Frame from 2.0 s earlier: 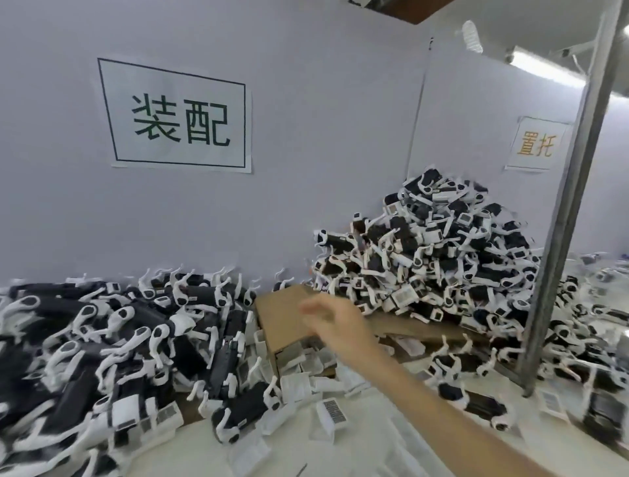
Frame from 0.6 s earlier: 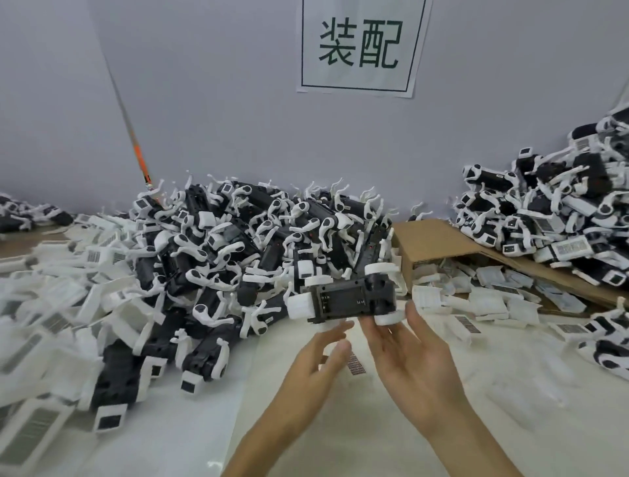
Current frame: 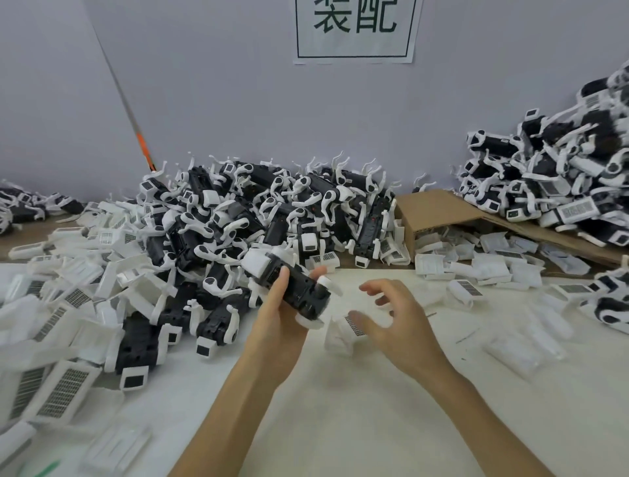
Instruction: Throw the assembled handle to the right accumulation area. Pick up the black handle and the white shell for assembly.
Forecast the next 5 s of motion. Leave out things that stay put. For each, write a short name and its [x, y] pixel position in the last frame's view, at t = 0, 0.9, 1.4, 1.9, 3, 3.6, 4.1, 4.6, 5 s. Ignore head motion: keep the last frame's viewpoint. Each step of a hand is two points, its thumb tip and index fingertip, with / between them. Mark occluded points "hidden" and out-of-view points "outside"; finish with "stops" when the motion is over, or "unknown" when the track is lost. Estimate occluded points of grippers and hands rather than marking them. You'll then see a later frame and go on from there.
black handle with white legs: [293, 285] [327, 288] [330, 297] [337, 301] [342, 314] [343, 307] [344, 314] [346, 298] [372, 314]
white shell with grid panel: [353, 327] [358, 281] [344, 290] [342, 296] [339, 328] [338, 318] [338, 324] [336, 309] [373, 316]
left hand: [290, 270]/[318, 268] [318, 285]/[334, 279] [333, 289]/[350, 284] [347, 277]/[367, 276] [340, 329]/[345, 309] [335, 329]/[329, 305] [341, 332]/[335, 311] [352, 315]/[338, 299] [332, 296]/[335, 283]
right hand: [349, 312]/[356, 291] [367, 287]/[366, 273] [343, 298]/[349, 286] [347, 299]/[358, 274] [345, 330]/[337, 293] [351, 325]/[354, 290] [339, 332]/[349, 307] [348, 314]/[358, 277] [389, 299]/[389, 289]

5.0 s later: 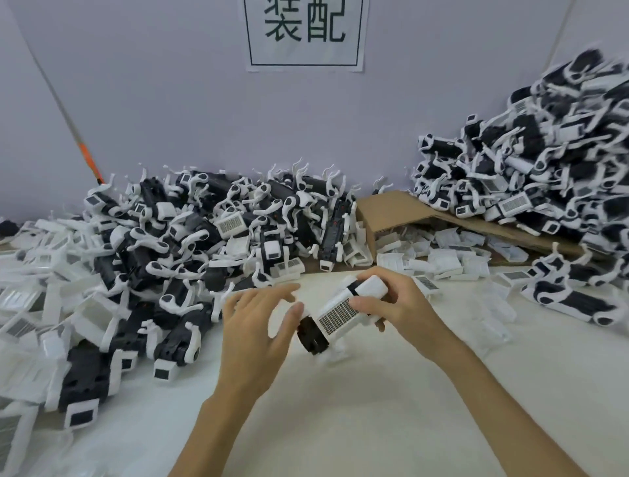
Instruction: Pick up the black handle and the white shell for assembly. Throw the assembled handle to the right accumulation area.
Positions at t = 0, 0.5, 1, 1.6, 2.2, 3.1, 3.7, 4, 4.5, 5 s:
black handle with white legs: [271, 241] [271, 241] [271, 241] [271, 241] [271, 241] [274, 239] [278, 236] [315, 241] [306, 313] [257, 299]
white shell with grid panel: hidden hidden hidden hidden [10, 313] [258, 292] [244, 343] [249, 344] [258, 345] [268, 347]
black handle with white legs: hidden hidden hidden hidden hidden hidden hidden [311, 282] [322, 288] [322, 288]

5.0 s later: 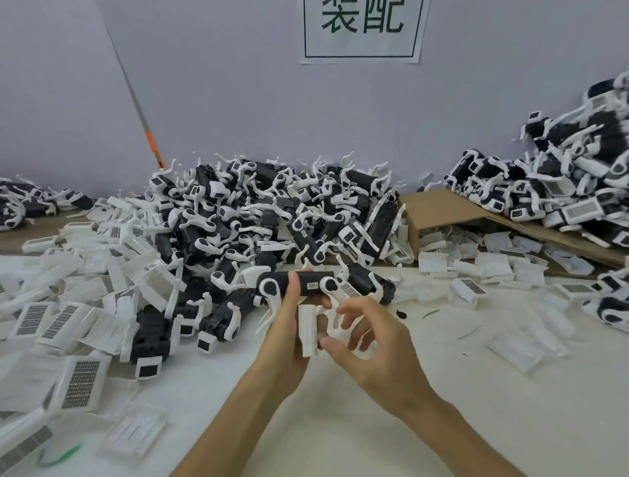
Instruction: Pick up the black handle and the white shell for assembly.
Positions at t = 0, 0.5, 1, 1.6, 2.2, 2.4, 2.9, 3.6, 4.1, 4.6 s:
black handle with white legs: [300, 284] [297, 284] [336, 300] [343, 312] [340, 303] [334, 305] [336, 305] [357, 312] [356, 312] [358, 306]
white shell with grid panel: [309, 330] [315, 328] [368, 280] [351, 302] [345, 307] [338, 311] [340, 309] [359, 323] [359, 329] [345, 323]
left hand: [298, 269]/[331, 286] [305, 276]/[338, 297] [336, 284]/[369, 309] [349, 300]/[367, 320] [345, 292]/[358, 290] [345, 293]/[362, 294] [348, 294]/[361, 295] [371, 340]/[369, 309] [377, 340]/[370, 307] [342, 325]/[345, 304]
right hand: [322, 338]/[335, 313] [310, 338]/[316, 319] [376, 287]/[374, 274] [363, 298]/[353, 304] [348, 316]/[360, 287] [342, 318]/[348, 290] [345, 312]/[348, 290] [352, 314]/[358, 273] [346, 315]/[358, 282] [376, 299]/[363, 276]

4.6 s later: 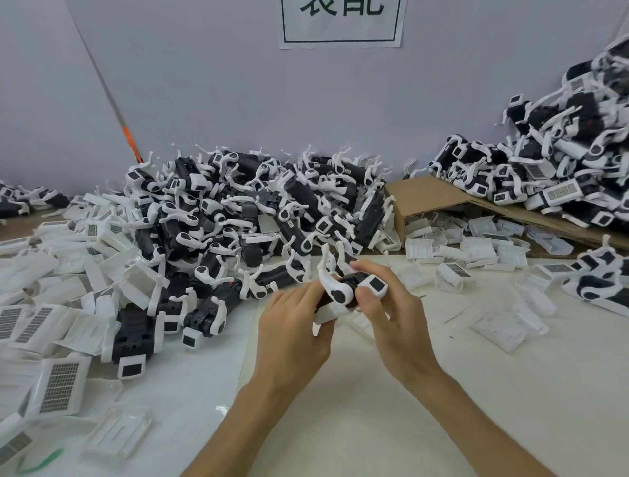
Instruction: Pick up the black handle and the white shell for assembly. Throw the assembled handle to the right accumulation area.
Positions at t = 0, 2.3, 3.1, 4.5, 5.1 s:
black handle with white legs: [353, 267] [353, 267] [356, 250] [318, 283] [330, 292]
white shell with grid panel: hidden [338, 285] [338, 285] [377, 269] [348, 279]
left hand: [329, 314]/[331, 293] [358, 310]/[344, 269] [328, 299]/[330, 286] [317, 284]/[324, 283] [319, 274]/[340, 284]
right hand: [360, 286]/[348, 264] [395, 296]/[386, 291] [393, 250]/[381, 263] [376, 280]/[381, 268] [352, 297]/[344, 260]

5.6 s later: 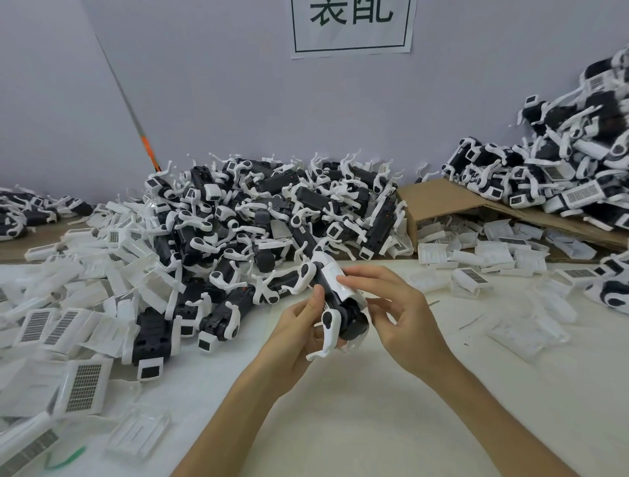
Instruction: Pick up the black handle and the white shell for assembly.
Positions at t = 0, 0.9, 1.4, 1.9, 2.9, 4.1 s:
black handle with white legs: [340, 300] [318, 291] [316, 290] [330, 292] [333, 301] [327, 300]
white shell with grid panel: [339, 282] [322, 288] [318, 298] [328, 298] [337, 309] [330, 308]
left hand: [323, 280]/[348, 293] [315, 280]/[332, 289] [325, 283]/[333, 275] [330, 283]/[352, 281] [331, 287]/[350, 287] [345, 303]/[352, 291]
right hand: [370, 309]/[338, 279] [338, 309]/[327, 267] [326, 319]/[332, 280] [329, 316]/[341, 286] [339, 298]/[344, 286] [322, 334]/[336, 286]

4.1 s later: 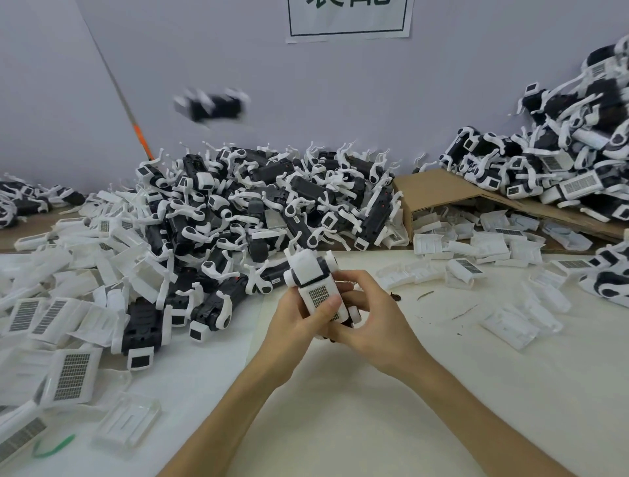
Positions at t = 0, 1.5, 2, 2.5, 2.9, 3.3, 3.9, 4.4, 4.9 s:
black handle with white legs: [318, 289] [336, 294] [334, 292] [336, 299] [316, 285] [334, 286] [337, 284] stops
white shell with grid panel: [322, 298] [349, 303] [345, 299] [346, 307] [349, 279] [355, 278] [347, 284] stops
left hand: [337, 293]/[345, 281] [327, 284]/[318, 283] [320, 275]/[306, 290] [325, 282]/[311, 290] [297, 264]/[299, 271] [303, 265]/[321, 277] [307, 267]/[321, 277] [303, 262]/[324, 265] [330, 291]/[316, 277]
right hand: [314, 323]/[328, 275] [326, 310]/[334, 274] [320, 311]/[329, 283] [326, 315]/[337, 279] [337, 294]/[342, 258] [345, 284]/[350, 256] [331, 295]/[349, 277] [358, 276]/[347, 273] [358, 274]/[346, 270]

